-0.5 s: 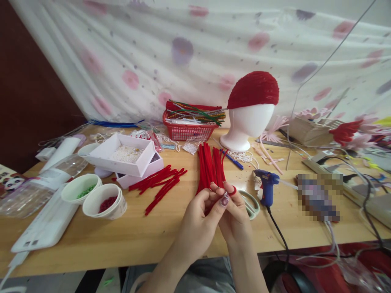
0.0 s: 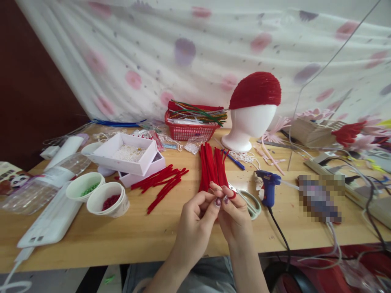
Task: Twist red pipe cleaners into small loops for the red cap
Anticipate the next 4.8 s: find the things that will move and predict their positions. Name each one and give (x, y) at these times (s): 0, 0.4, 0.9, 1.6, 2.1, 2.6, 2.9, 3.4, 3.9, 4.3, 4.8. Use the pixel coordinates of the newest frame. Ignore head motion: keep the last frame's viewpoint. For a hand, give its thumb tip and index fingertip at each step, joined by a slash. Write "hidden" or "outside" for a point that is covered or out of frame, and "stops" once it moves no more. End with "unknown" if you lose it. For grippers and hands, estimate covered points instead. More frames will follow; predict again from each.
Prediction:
red pipe cleaner: (233, 195) (226, 195) (212, 186) (205, 187) (203, 189) (208, 187) (209, 187) (214, 184) (220, 194) (221, 199) (208, 191)
left hand: (220, 197)/(224, 201) (220, 198)/(221, 201) (206, 194)/(210, 200) (200, 193)/(206, 197) (204, 193)/(204, 201) (207, 187)/(208, 183) (206, 189)/(198, 182) (198, 212)/(213, 199) (206, 196)/(214, 203) (220, 207)/(219, 217) (209, 197)/(211, 207)
right hand: (223, 199)/(226, 189) (238, 192)/(219, 189) (246, 192)/(208, 177) (214, 208)/(207, 182) (211, 208)/(203, 186) (217, 202)/(205, 180) (236, 199)/(203, 179) (265, 189)/(219, 173) (249, 187)/(220, 186) (246, 186)/(217, 194) unknown

